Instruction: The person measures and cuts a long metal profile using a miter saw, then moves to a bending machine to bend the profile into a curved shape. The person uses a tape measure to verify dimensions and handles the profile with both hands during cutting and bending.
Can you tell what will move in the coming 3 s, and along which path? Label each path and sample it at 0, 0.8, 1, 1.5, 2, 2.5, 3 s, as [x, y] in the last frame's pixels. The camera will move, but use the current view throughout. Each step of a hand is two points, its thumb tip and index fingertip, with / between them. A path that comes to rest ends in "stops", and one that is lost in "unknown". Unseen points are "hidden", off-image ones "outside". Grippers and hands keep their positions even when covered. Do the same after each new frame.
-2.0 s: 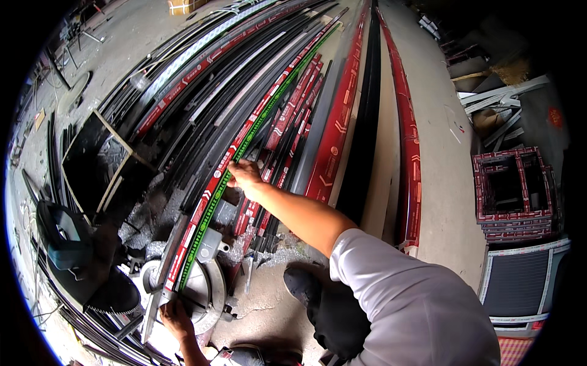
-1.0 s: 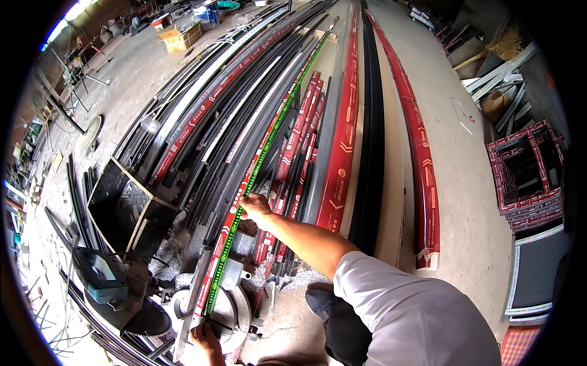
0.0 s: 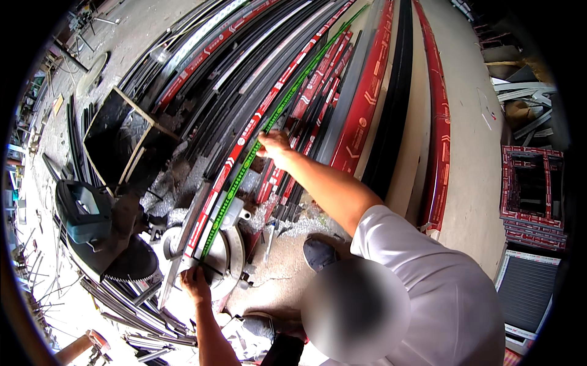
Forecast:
green tape measure with black case: [254, 151] [255, 223] [272, 234] [284, 232] [295, 209] [263, 207] [146, 258]
left hand: [199, 269]/[197, 269] [234, 281]/[236, 285] [254, 282]/[257, 285] [275, 269]/[277, 261] [288, 264]/[289, 261] [293, 226]/[294, 228] unknown
right hand: [259, 133]/[259, 138] [267, 213]/[267, 218] [269, 248]/[267, 256] [279, 278]/[259, 277] [281, 274]/[266, 279] [302, 286]/[291, 283] [315, 255]/[320, 238]

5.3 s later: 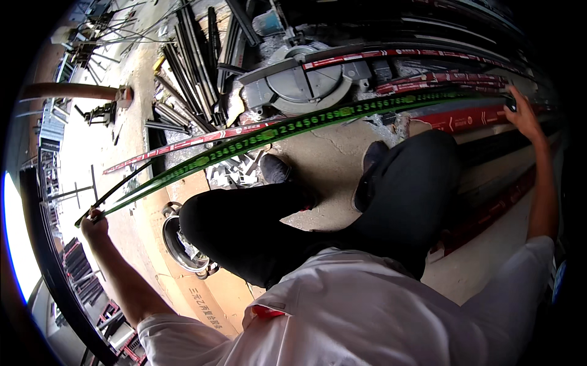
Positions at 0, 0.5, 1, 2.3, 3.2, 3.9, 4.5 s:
green tape measure with black case: [289, 128] [305, 136] [306, 162] [309, 160] [287, 158] [297, 167] [342, 139]
metal profile with red printed film: [202, 139] [202, 139] [202, 139] [202, 139] [202, 139] [202, 139] [232, 134]
left hand: [91, 210]/[94, 203] [201, 173]/[209, 169] [230, 172]/[242, 166] [256, 167]/[272, 164] [245, 162]/[257, 163] [273, 166]/[285, 170] [224, 142]/[239, 140]

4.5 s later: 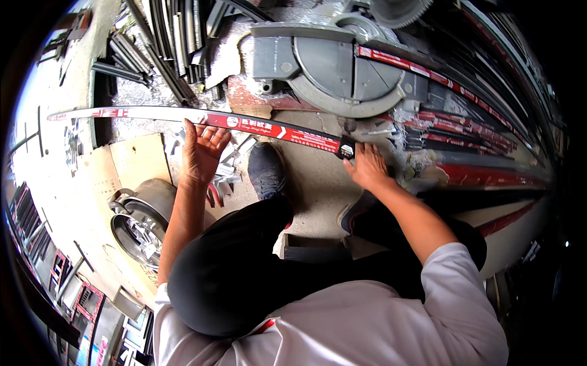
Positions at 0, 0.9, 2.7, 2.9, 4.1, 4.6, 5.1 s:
green tape measure with black case: [347, 148] [300, 182] hidden hidden hidden hidden hidden
metal profile with red printed film: [206, 118] [55, 166] hidden hidden hidden hidden hidden
left hand: [188, 121]/[210, 117] [140, 242]/[185, 234] unknown
right hand: [345, 163]/[358, 149] [310, 245]/[331, 200] unknown

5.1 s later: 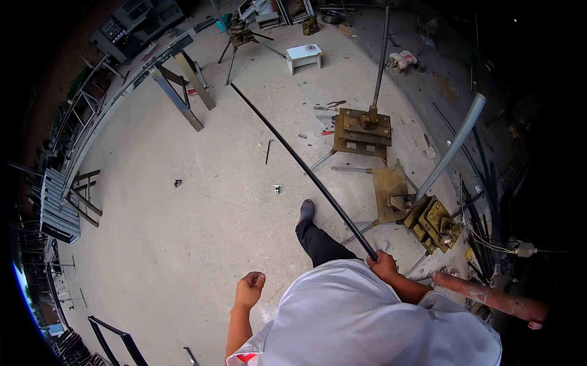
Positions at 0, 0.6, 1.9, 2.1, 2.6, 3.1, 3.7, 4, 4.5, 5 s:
metal profile with red printed film: [330, 199] [322, 101] [342, 68] [339, 69] [335, 77] [332, 91] [325, 97] [331, 100] [335, 96] [334, 93]
small white wooden stool: [305, 56] [305, 56] [305, 56] [305, 56] [304, 57] [300, 57] [271, 76] [270, 90] hidden hidden
left hand: [263, 276]/[262, 277] [222, 162]/[224, 168] [292, 43]/[289, 46] [305, 45]/[301, 48] [314, 55]/[318, 53] [313, 58]/[313, 57] [297, 67]/[297, 65] [297, 70]/[296, 68] [303, 72]/[302, 71] [318, 70]/[318, 72]
right hand: [368, 259]/[374, 261] [337, 148]/[344, 154] [332, 76]/[334, 81] [330, 72]/[331, 77] [329, 76]/[331, 78] [324, 93]/[327, 94] [318, 104]/[322, 105] [321, 109]/[324, 109] [318, 109]/[323, 109] [323, 102]/[328, 104]

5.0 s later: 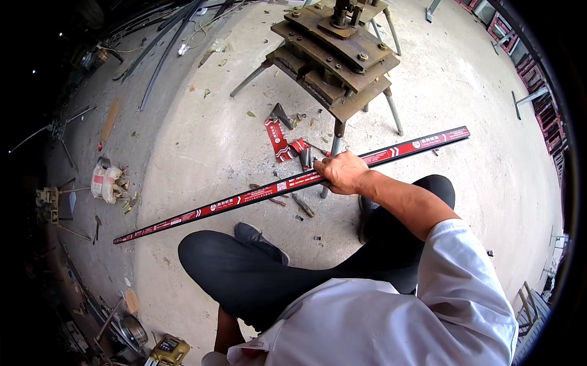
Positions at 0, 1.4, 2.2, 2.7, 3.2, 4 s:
metal profile with red printed film: [284, 185] [230, 162] [240, 156] [229, 152] [214, 161] [247, 193]
left hand: [236, 279]/[237, 277] [200, 201]/[199, 192] [201, 204]/[200, 199] [195, 204]/[194, 199] [195, 205]/[191, 201] [219, 225]/[214, 212]
right hand: [330, 182]/[324, 168] [426, 212]/[429, 205] [376, 309]/[377, 304] [376, 307]/[378, 299] [422, 273]/[420, 268] [303, 160]/[304, 167]

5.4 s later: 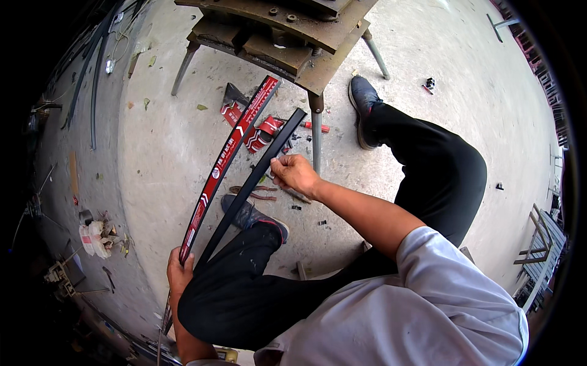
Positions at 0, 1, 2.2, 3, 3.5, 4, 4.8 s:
metal profile with red printed film: [202, 209] [206, 204] [194, 202] [174, 201] [182, 205] [184, 205] [169, 196]
thin black profile strip: [240, 199] hidden [199, 219] [200, 216] [200, 214] [199, 214] [201, 210]
left hand: [191, 255]/[187, 251] [194, 251]/[189, 253] [176, 258]/[170, 267] [149, 266]/[142, 277] [159, 269]/[153, 283] [162, 271]/[155, 285] [142, 257]/[136, 269]
right hand: [270, 163]/[273, 175] [243, 98]/[249, 113] [240, 90]/[245, 109] [238, 85]/[238, 106] [239, 86]/[240, 107] [239, 86]/[244, 108] [236, 83]/[237, 104]

